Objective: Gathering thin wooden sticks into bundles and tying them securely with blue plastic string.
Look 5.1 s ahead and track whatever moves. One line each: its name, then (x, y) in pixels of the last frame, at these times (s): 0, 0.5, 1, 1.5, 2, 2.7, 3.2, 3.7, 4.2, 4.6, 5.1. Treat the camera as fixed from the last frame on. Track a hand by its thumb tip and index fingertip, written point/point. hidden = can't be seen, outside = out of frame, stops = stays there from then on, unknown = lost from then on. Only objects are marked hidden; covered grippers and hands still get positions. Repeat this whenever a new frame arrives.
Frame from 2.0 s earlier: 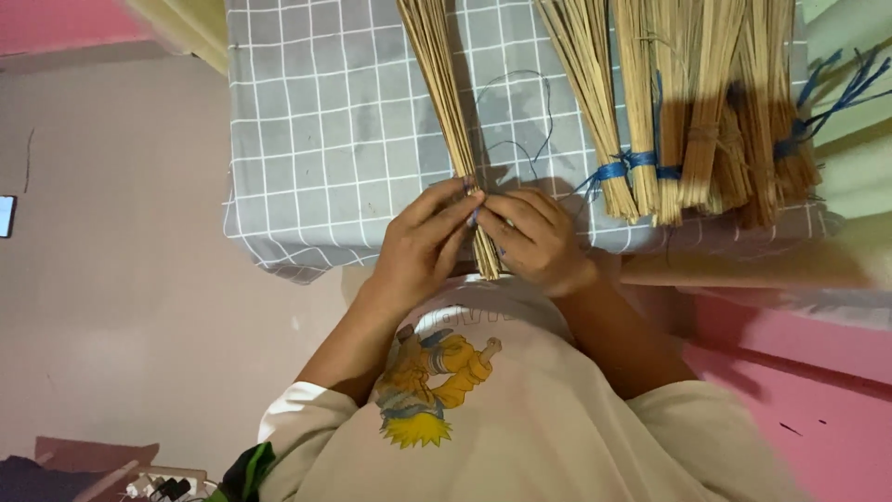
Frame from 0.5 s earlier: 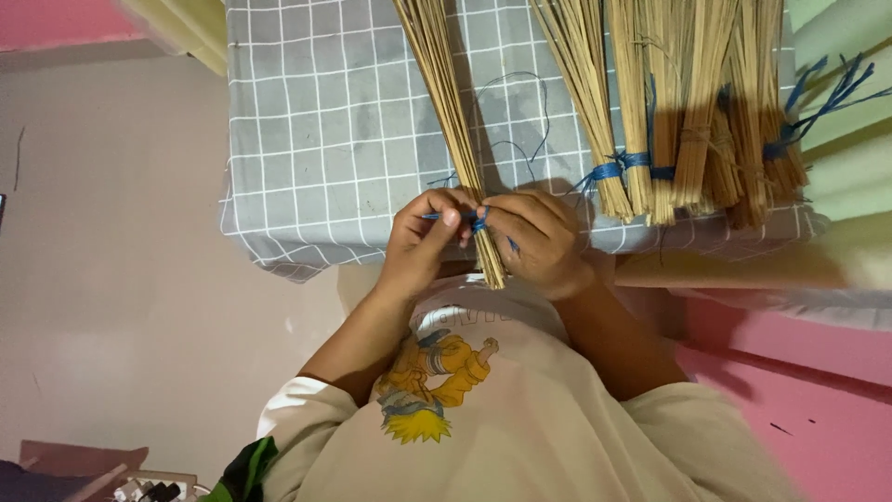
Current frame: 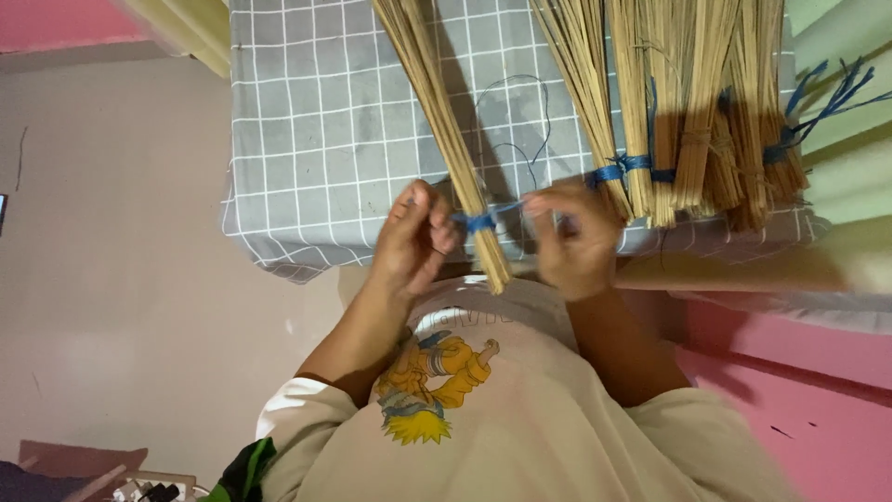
tied bundle of wooden sticks: (440, 119) (457, 106) (479, 99) (691, 30) (638, 17) stops
fanned bundle of wooden sticks: (583, 79) (583, 79) (583, 79) (583, 79) (583, 79) (576, 41) outside (261, 22) outside outside outside
short blue plastic string: (479, 222) (501, 210) (526, 227) (657, 122) (644, 124) stops
long blue plastic string: (608, 173) (608, 173) (608, 173) (608, 173) (608, 173) (616, 164) (694, 98) (448, 198) (448, 148) (447, 116) (447, 83)
left hand: (424, 195)/(428, 210) (430, 192)/(434, 206) (475, 255)/(472, 258) (413, 184)/(413, 190) (406, 186)/(407, 193) (404, 187)/(406, 196) (403, 188)/(405, 197) (374, 88)/(401, 83) outside/(368, 23) outside/(388, 24) (443, 2)/outside
right hand: (529, 202)/(529, 206) (564, 187)/(587, 190) (540, 268)/(536, 229) (638, 158)/(665, 121) (588, 176)/(634, 127) (608, 184)/(642, 167) (723, 126)/(720, 110) (470, 262)/(455, 245) (516, 241)/(514, 222) (501, 202)/(498, 175) (486, 5)/(460, 5)

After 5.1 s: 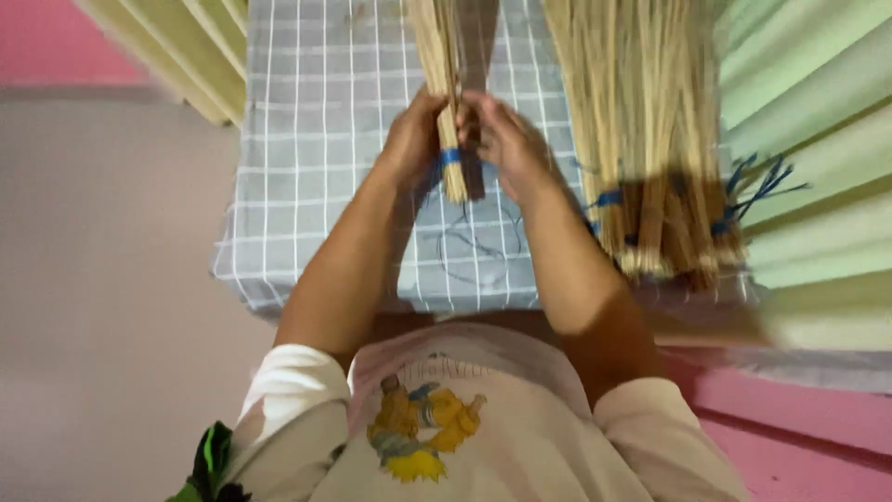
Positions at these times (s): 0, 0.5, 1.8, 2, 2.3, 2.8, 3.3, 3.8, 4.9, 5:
fanned bundle of wooden sticks: (439, 70) (464, 86) (493, 70) (485, 78) (490, 75) (498, 74) (498, 77) (358, 80) (304, 63) (349, 72)
long blue plastic string: (450, 156) (455, 165) (492, 140) (491, 144) (482, 135) (483, 130) (494, 141) (439, 131) (430, 117) (448, 133)
left hand: (452, 93)/(461, 83) (472, 104)/(454, 77) (480, 137)/(478, 140) (479, 145)/(474, 142) (459, 125)/(459, 129) (463, 117)/(469, 111) (422, 80)/(434, 76) (400, 73)/(422, 88) (384, 67)/(395, 81) (414, 79)/(421, 95)
right hand: (490, 100)/(465, 96) (455, 147)/(457, 114) (486, 118)/(499, 82) (485, 120)/(494, 85) (487, 112)/(486, 79) (495, 110)/(495, 78) (498, 114)/(488, 89) (474, 143)/(461, 156) (580, 102)/(629, 68) (519, 118)/(547, 72)

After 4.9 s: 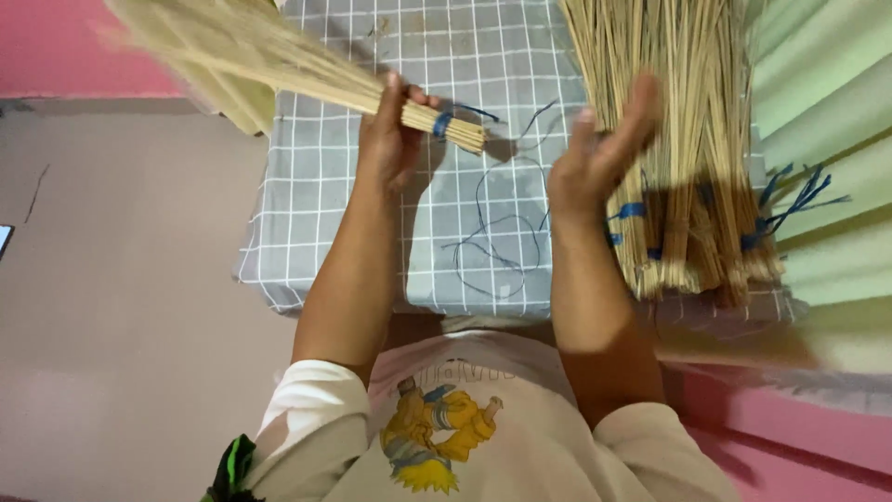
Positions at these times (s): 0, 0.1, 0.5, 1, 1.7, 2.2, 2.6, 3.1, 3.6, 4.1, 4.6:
fanned bundle of wooden sticks: (321, 75) (364, 83) (345, 80) (336, 72) (360, 86) (355, 82) (353, 81) (307, 92) (333, 78) (379, 94) (377, 110)
long blue plastic string: (442, 125) (460, 141) (450, 135) (446, 135) (466, 143) (461, 140) (463, 144) (433, 116) (432, 136) (486, 174) (552, 152)
left hand: (396, 78)/(407, 91) (425, 89)/(433, 104) (412, 80)/(416, 89) (402, 78)/(413, 94) (424, 79)/(429, 93) (419, 80)/(426, 92) (419, 81)/(422, 93) (369, 71)/(385, 83) (389, 78)/(406, 100) (421, 86)/(421, 95) (363, 89)/(369, 106)
right hand: (592, 109)/(643, 73) (529, 126)/(558, 80) (467, 166)/(466, 135) (500, 155)/(487, 133) (476, 161)/(478, 118) (512, 138)/(517, 94) (467, 165)/(468, 135) (566, 109)/(550, 97) (574, 148)/(641, 77) (460, 178)/(459, 143) (549, 146)/(536, 145)

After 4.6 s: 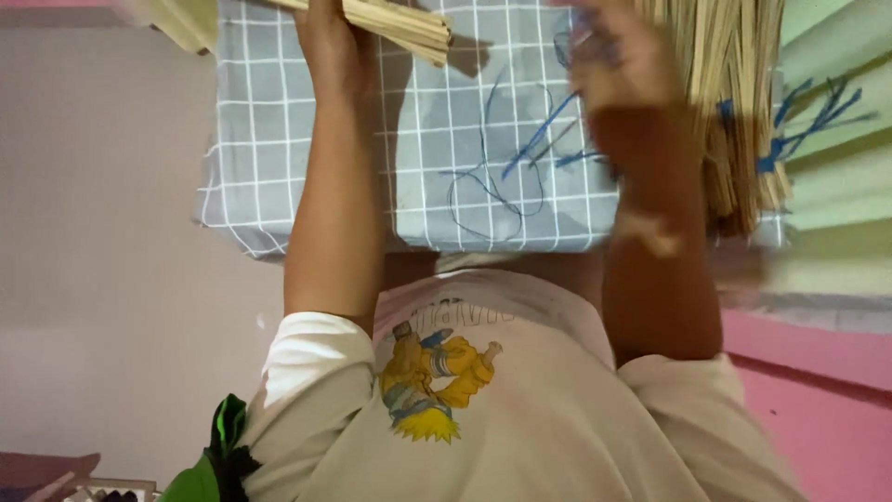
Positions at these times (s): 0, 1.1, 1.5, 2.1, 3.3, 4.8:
fanned bundle of wooden sticks: (355, 11) outside (393, 13) outside (574, 43) (555, 19)
long blue plastic string: (574, 63) (564, 51) (605, 77) stops
thin dark blue string strand: (492, 184) (514, 91) (529, 73) stops
small bunch of loose thin sticks: hidden hidden hidden hidden (404, 28) (356, 89)
left hand: outside/(345, 5) outside outside/(409, 21) (557, 5)/(540, 38) (381, 134)/(381, 111) (517, 180)/(515, 164)
right hand: (573, 55)/(556, 54) (580, 47)/(558, 20) unknown

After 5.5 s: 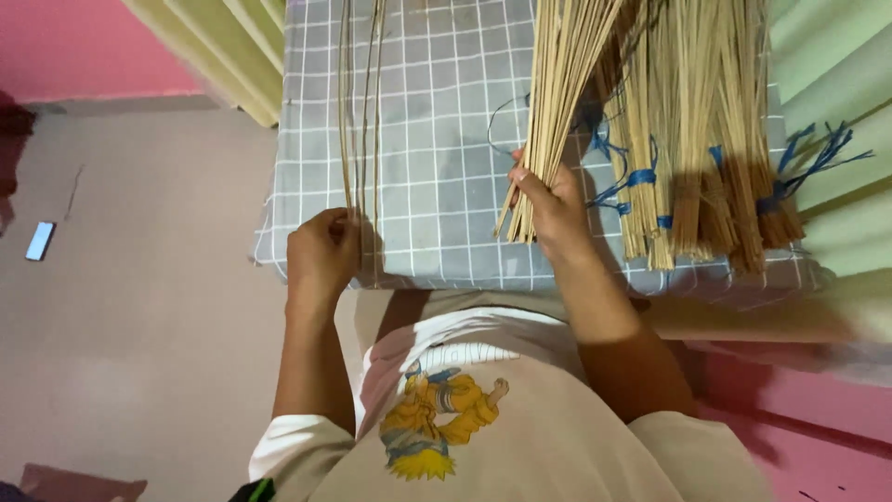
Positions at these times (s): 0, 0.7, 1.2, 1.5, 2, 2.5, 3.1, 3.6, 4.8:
fanned bundle of wooden sticks: (555, 95) (542, 104) (549, 107) (554, 101) (550, 110) (530, 117) (557, 115) (545, 113) (556, 99)
small bunch of loose thin sticks: (357, 119) (367, 128) (365, 128) (364, 125) (380, 123) (380, 123) (371, 136) (372, 128) (372, 128)
left hand: (357, 224)/(353, 218) (458, 216)/(464, 220) (360, 202)/(340, 210) (377, 181)/(363, 184) (431, 182)/(416, 173) (484, 221)/(489, 220) (361, 206)/(349, 200) (482, 221)/(488, 223) (454, 217)/(463, 231)
right hand: (517, 169)/(516, 157) (509, 180)/(507, 168) (514, 171)/(512, 158) (518, 175)/(514, 165) (508, 178)/(505, 161) (499, 182)/(499, 175) (511, 173)/(510, 155) (499, 183)/(501, 163) (501, 185)/(507, 170)

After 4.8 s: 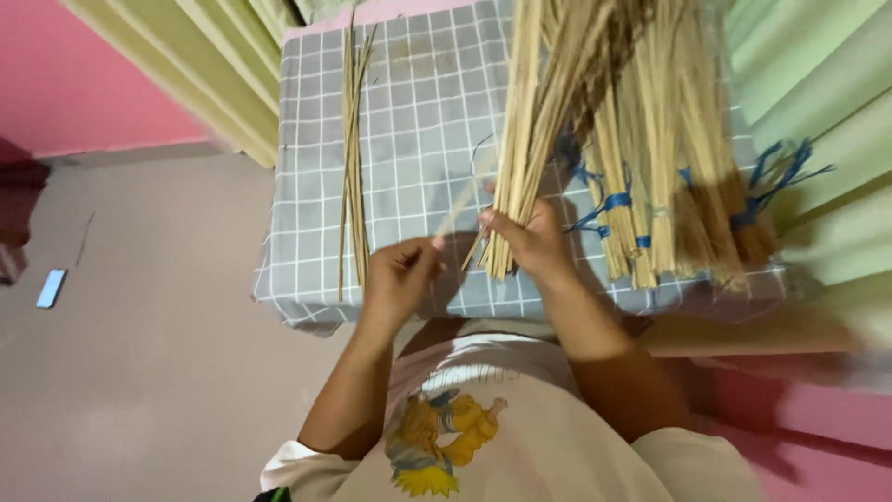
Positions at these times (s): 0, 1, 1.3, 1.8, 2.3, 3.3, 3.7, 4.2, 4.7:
left hand: (438, 244)/(448, 256) (398, 232)/(387, 225) (459, 243)/(468, 241) (342, 263)/(334, 254) (415, 235)/(420, 224) (491, 262)/(488, 251) (389, 241)/(395, 239) (342, 258)/(339, 251) (484, 244)/(490, 241)

